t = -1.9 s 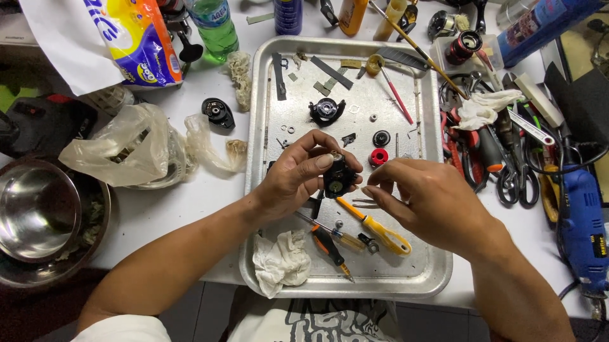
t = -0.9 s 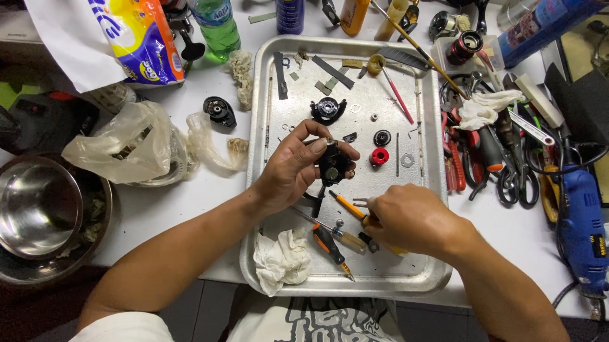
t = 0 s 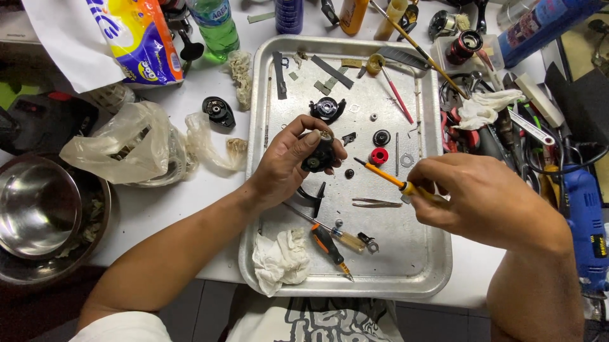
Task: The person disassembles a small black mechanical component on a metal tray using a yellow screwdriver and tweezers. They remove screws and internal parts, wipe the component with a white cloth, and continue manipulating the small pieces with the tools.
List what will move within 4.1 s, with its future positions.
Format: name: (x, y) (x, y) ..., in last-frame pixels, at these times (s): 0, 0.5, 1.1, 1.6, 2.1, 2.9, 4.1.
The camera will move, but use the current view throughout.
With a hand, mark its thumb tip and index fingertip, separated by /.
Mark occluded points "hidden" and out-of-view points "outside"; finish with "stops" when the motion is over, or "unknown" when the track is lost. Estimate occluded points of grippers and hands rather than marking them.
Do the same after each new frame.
black fishing reel body: (320, 154) (310, 153) (300, 156) (299, 156) (297, 153) stops
yellow screwdriver: (404, 187) (387, 195) (358, 181) (356, 179) (342, 186) (342, 190) (338, 189)
left hand: (317, 137)/(326, 134) (310, 127)/(311, 129) (302, 131)/(304, 134) (301, 136)/(306, 133) (296, 132)/(310, 129) (291, 135)/(306, 126) (291, 139)/(302, 131)
right hand: (410, 200)/(416, 191) (396, 208)/(401, 201) (367, 197)/(364, 176) (360, 195)/(360, 175) (346, 193)/(349, 188) (341, 200)/(347, 186) (351, 186)/(324, 178)

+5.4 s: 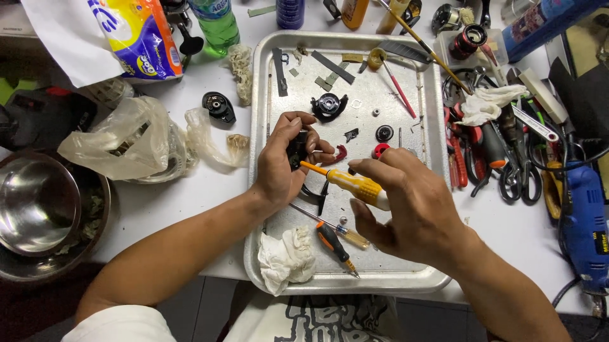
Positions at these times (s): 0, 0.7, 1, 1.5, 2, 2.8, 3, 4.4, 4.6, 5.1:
right hand: (353, 199)/(360, 169) (351, 199)/(359, 173) (353, 191)/(361, 171) (353, 196)/(364, 164) (352, 211)/(364, 162) (349, 202)/(361, 164) (361, 188)/(366, 156) (356, 203)/(373, 150) (370, 189)/(371, 153) (365, 197)/(364, 173)

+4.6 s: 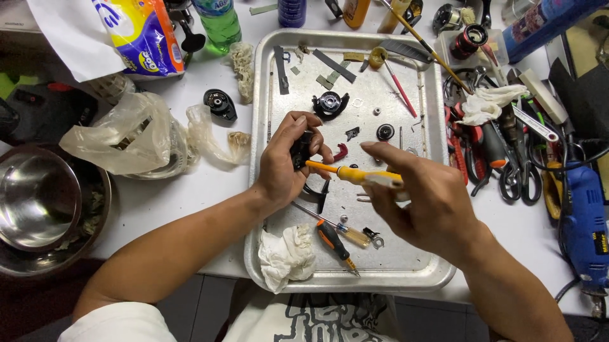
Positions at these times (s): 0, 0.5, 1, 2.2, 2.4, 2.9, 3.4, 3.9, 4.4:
black fishing reel body: (301, 150) (301, 149) (301, 147) (324, 162) (322, 162) (309, 152) (304, 147) (319, 155) (315, 160)
yellow screwdriver: (360, 177) (355, 174) (365, 169) (353, 174) (353, 174) (455, 151) (447, 180) (426, 174) (368, 165)
small round metal gear: hidden hidden (296, 157) hidden hidden (306, 157) (300, 154) (316, 165) (312, 167)
left hand: (303, 120)/(318, 125) (301, 119)/(318, 124) (299, 116)/(317, 123) (317, 132)/(340, 132) (315, 129)/(338, 130) (315, 122)/(324, 123) (306, 113)/(317, 117) (307, 121)/(332, 133) (311, 122)/(327, 132)
right hand: (371, 185)/(372, 149) (366, 194)/(365, 170) (389, 186)/(385, 171) (330, 177)/(327, 169) (330, 177)/(327, 168) (429, 159)/(433, 156) (443, 197)/(445, 197) (392, 185)/(393, 171) (355, 174)/(352, 161)

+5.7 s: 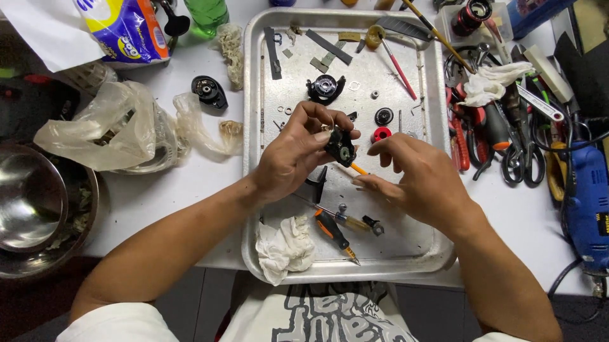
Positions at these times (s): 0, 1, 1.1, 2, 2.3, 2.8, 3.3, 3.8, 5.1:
black fishing reel body: (340, 146) (364, 141) (362, 136) (337, 100) (339, 105) (341, 110) (347, 117) (356, 140) (354, 147)
yellow screwdriver: (362, 172) (364, 170) (364, 170) (386, 165) (379, 159) (376, 164) (394, 167) stops
metal tweezers: (381, 183) (381, 183) (381, 183) (381, 183) (381, 183) (381, 183) (371, 195) (412, 170) (388, 161)
small round metal gear: (345, 153) (374, 145) (372, 141) (345, 102) (348, 107) (350, 113) (355, 121) (363, 144) (362, 150)
left hand: (323, 133)/(327, 118) (348, 147)/(358, 119) (346, 141)/(354, 117) (317, 107)/(319, 92) (323, 112)/(321, 95) (325, 117)/(324, 96) (331, 123)/(330, 104) (347, 149)/(344, 125) (350, 158)/(350, 136)
right hand: (362, 179)/(373, 152) (365, 154)/(380, 126) (365, 154)/(385, 121) (383, 176)/(394, 167) (375, 168)/(384, 155) (378, 167)/(384, 150) (385, 201)/(387, 190) (390, 171)/(391, 158) (376, 162)/(377, 152)

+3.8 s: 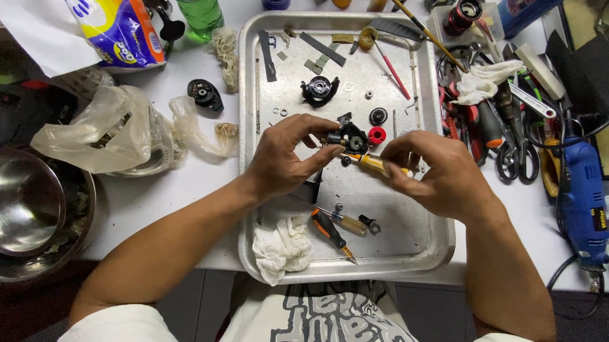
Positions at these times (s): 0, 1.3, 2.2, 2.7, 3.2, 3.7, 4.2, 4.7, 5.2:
black fishing reel body: (349, 140) (348, 148) (345, 140) (350, 141) (349, 138) (354, 155) (353, 166) stops
metal tweezers: (402, 167) (379, 159) (432, 181) (441, 191) (378, 204) (379, 216) (379, 216) (379, 216) (381, 208)
small round metal gear: (356, 143) (355, 150) (408, 180) (416, 191) hidden hidden hidden hidden hidden
left hand: (340, 149)/(337, 126) (344, 158)/(344, 137) (343, 154)/(337, 130) (343, 154)/(340, 132) (340, 142)/(341, 122) (342, 155)/(347, 133) (341, 166)/(347, 145) (340, 182)/(347, 143) (339, 170)/(345, 140)
right hand: (384, 170)/(385, 157) (370, 161)/(371, 152) (425, 187)/(431, 183) (436, 198)/(436, 189) (380, 215)/(386, 202) (365, 179)/(370, 134) (348, 182)/(353, 142) (351, 184)/(362, 146) (349, 188)/(359, 144)

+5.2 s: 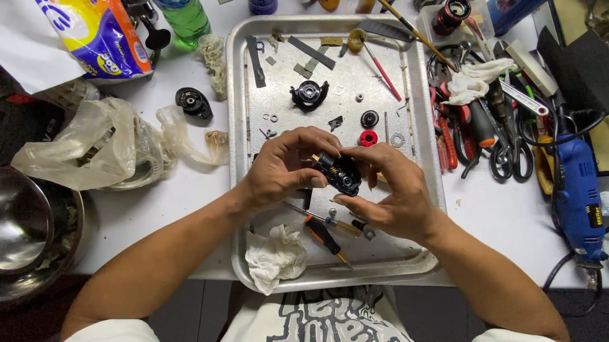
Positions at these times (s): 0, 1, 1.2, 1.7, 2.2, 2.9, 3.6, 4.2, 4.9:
black fishing reel body: (339, 173) (322, 159) (327, 165) (327, 169) (328, 179) (329, 177) (325, 164) (324, 164) (327, 179)
metal tweezers: (372, 215) (376, 201) (364, 181) (355, 180) (354, 186) (354, 187) (351, 182) (350, 179) (350, 186)
left hand: (328, 178)/(333, 147) (310, 145)/(328, 132) (324, 155)/(336, 141) (331, 163)/(343, 147) (332, 170)/(342, 157) (330, 161)/(342, 155) (320, 144)/(332, 141) (317, 142)/(334, 137) (329, 159)/(345, 154)
right hand: (339, 195)/(348, 150) (378, 210)/(379, 197) (367, 189)/(369, 178) (363, 186)/(360, 176) (360, 184)/(352, 180) (359, 185)/(352, 179) (360, 184)/(351, 180) (365, 181)/(358, 177) (355, 184)/(347, 179)

